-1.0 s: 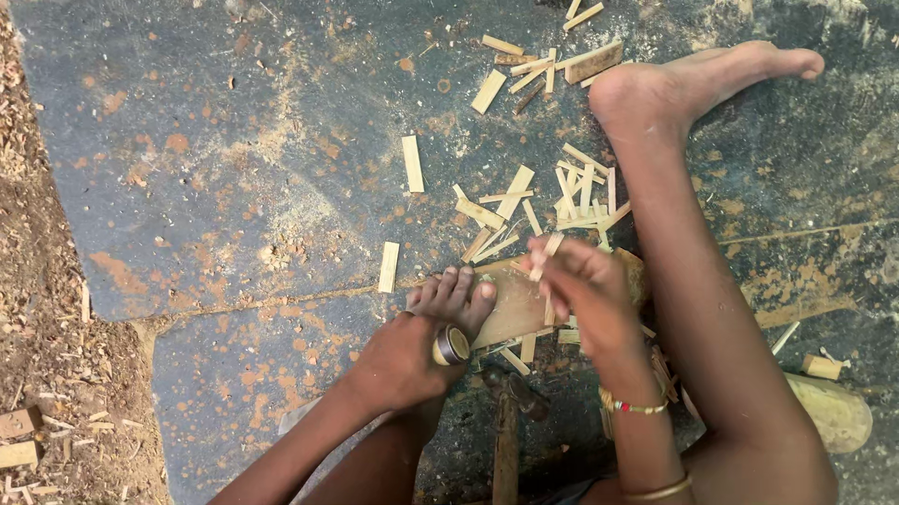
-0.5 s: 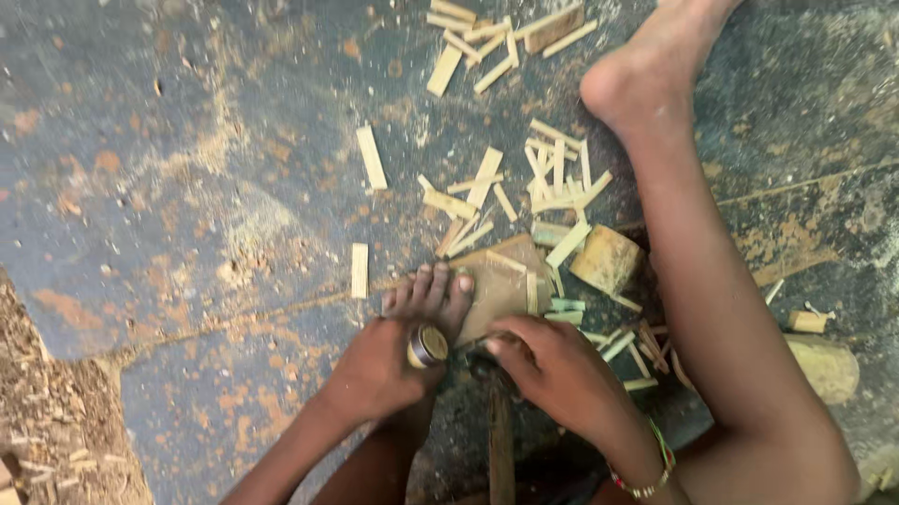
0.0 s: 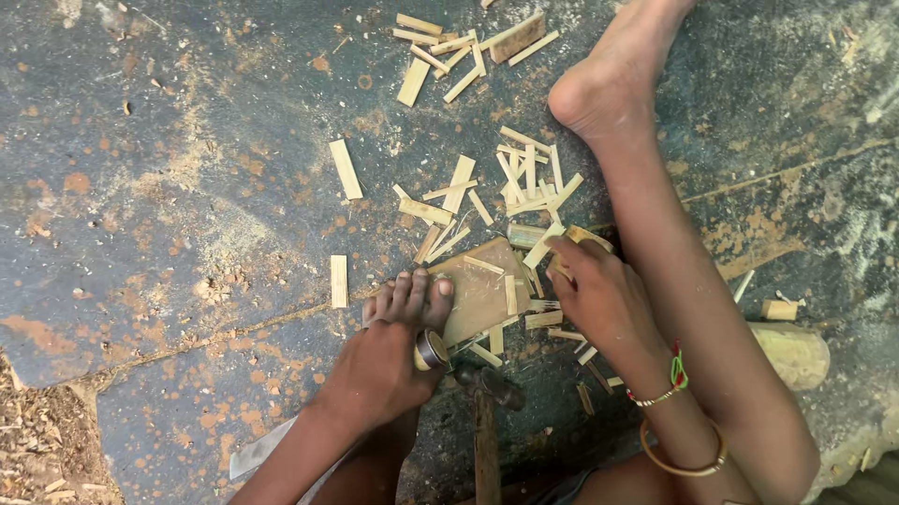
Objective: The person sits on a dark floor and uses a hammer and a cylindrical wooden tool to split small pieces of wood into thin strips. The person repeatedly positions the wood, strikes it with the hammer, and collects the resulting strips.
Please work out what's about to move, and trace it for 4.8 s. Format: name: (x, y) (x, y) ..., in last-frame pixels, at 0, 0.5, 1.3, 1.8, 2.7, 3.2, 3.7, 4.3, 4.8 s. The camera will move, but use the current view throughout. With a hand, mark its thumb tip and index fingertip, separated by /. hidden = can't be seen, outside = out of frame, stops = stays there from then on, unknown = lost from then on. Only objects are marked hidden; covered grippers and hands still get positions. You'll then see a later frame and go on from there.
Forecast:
chisel with round metal-ringed wooden handle: (430, 351) (423, 349) (418, 345) (420, 354) (643, 469) (725, 495) outside (688, 493) outside
small greenish wood block: (525, 236) (520, 234) (493, 328) (497, 339) hidden hidden hidden hidden hidden
left hand: (433, 374)/(422, 270) (431, 366)/(432, 267) (435, 360)/(403, 281) (445, 376)/(419, 315) outside/(706, 484) outside outside outside/(730, 502) outside
right hand: (555, 275)/(553, 242) (525, 252)/(531, 226) (483, 321)/(481, 293) (486, 328)/(485, 307) (491, 482)/(499, 436) (469, 477)/(474, 439) stops

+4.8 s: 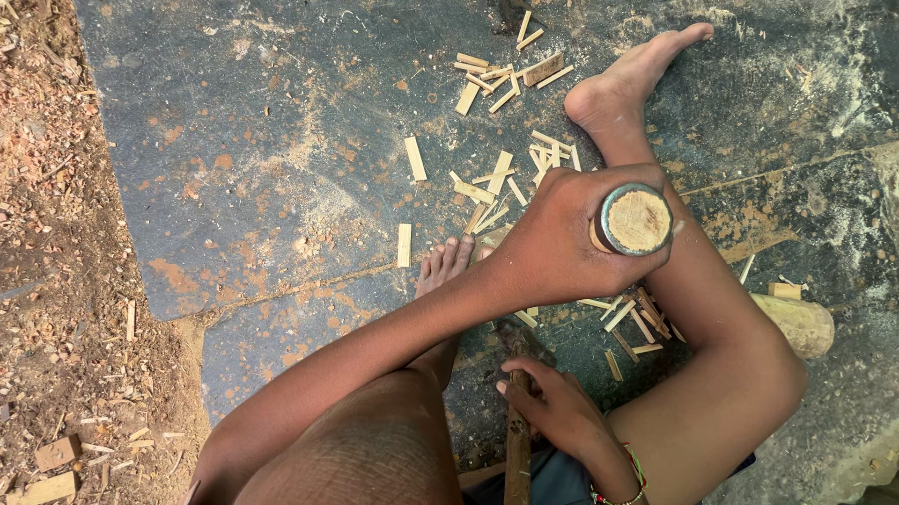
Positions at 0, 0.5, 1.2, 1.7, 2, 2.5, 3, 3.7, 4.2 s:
chisel with round metal-ringed wooden handle: (631, 220) (633, 184) (573, 161) (586, 196) (593, 231) (587, 243) (548, 197) (459, 149) (457, 159)
hammer with wooden handle: (518, 389) (528, 375) outside (695, 248) (631, 284) (560, 324) (513, 350) (483, 365) (483, 365)
left hand: (659, 249)/(657, 222) (660, 219)/(657, 191) (599, 200)/(605, 174) (607, 223)/(614, 192) (610, 271)/(609, 247) (592, 270)/(589, 251) (575, 228)/(577, 202) (541, 136)/(507, 149) (548, 156)/(511, 170)
right hand: (503, 387)/(506, 373) (518, 390)/(518, 351) (848, 431)/(828, 355) (652, 301)/(646, 270) (634, 154)/(644, 127) (601, 65)/(634, 36) (512, 386)/(512, 342) (478, 256)/(484, 215) (495, 239)/(482, 215)

